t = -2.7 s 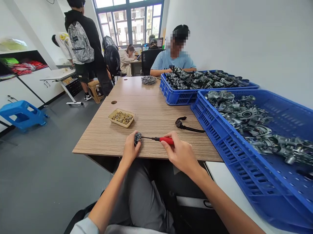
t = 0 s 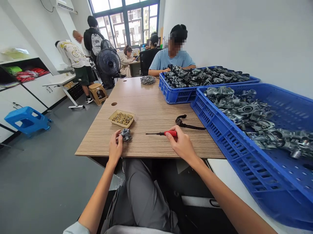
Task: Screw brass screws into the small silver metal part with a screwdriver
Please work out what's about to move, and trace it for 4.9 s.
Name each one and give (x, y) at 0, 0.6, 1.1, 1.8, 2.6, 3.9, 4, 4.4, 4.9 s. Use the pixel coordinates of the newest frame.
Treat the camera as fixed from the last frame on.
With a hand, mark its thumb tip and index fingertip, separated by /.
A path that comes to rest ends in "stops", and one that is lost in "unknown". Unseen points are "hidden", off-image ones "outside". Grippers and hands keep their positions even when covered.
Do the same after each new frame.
red-handled screwdriver: (163, 133) (172, 131) (172, 130) (171, 131) (181, 136) (185, 136) (185, 134) (183, 134) (182, 134)
small silver metal part: (126, 135) (131, 134) (134, 135) (132, 137) (132, 137) (132, 138) (133, 137) (133, 137) (134, 140)
left hand: (121, 135)/(121, 130) (130, 137)/(133, 130) (131, 137)/(131, 133) (122, 120)/(125, 121) (122, 121)/(121, 122) (127, 136)/(127, 135) (127, 135)/(127, 135) (130, 133)/(131, 133) (133, 138)/(134, 137)
right hand: (166, 133)/(169, 134) (175, 129)/(178, 132) (174, 129)/(177, 131) (174, 129)/(177, 132) (179, 126)/(182, 125) (185, 122)/(188, 125) (183, 122)/(186, 124) (181, 122)/(184, 124) (181, 122)/(183, 123)

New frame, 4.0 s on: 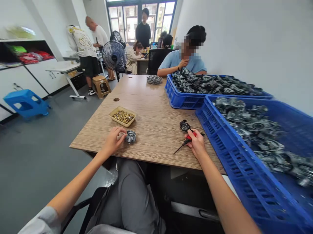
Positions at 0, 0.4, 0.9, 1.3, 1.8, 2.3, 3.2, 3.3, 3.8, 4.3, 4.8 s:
red-handled screwdriver: (185, 142) (183, 142) (182, 141) (181, 136) (160, 137) (154, 140) (152, 143) (153, 142) (154, 144) (152, 146) (151, 146)
small silver metal part: (130, 137) (131, 137) (132, 140) (132, 138) (138, 140) stops
brass screw: (126, 134) hidden hidden hidden (143, 141) hidden hidden hidden hidden hidden hidden
left hand: (125, 134)/(125, 134) (128, 133)/(129, 133) (130, 139)/(131, 138) (134, 139)/(136, 131) (140, 141)/(141, 133) stops
right hand: (185, 129)/(188, 131) (183, 129)/(185, 131) (184, 128)/(185, 130) (184, 125)/(187, 128) (162, 136)/(164, 133) (157, 141)/(157, 136) (154, 145)/(153, 141) (153, 145)/(153, 141) (157, 146)/(165, 149) (157, 150)/(156, 147) (155, 151)/(155, 148)

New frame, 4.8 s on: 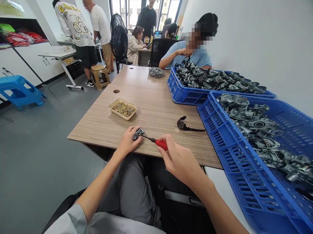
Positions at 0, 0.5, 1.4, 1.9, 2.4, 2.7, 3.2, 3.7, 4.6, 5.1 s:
right hand: (160, 147)/(159, 144) (160, 142)/(166, 144) (160, 144)/(161, 139) (162, 143)/(164, 140) (161, 141)/(164, 142) (162, 141)/(166, 141) (165, 144)/(162, 141) (163, 141)/(165, 138) (164, 146)/(161, 142) (161, 143)/(163, 140)

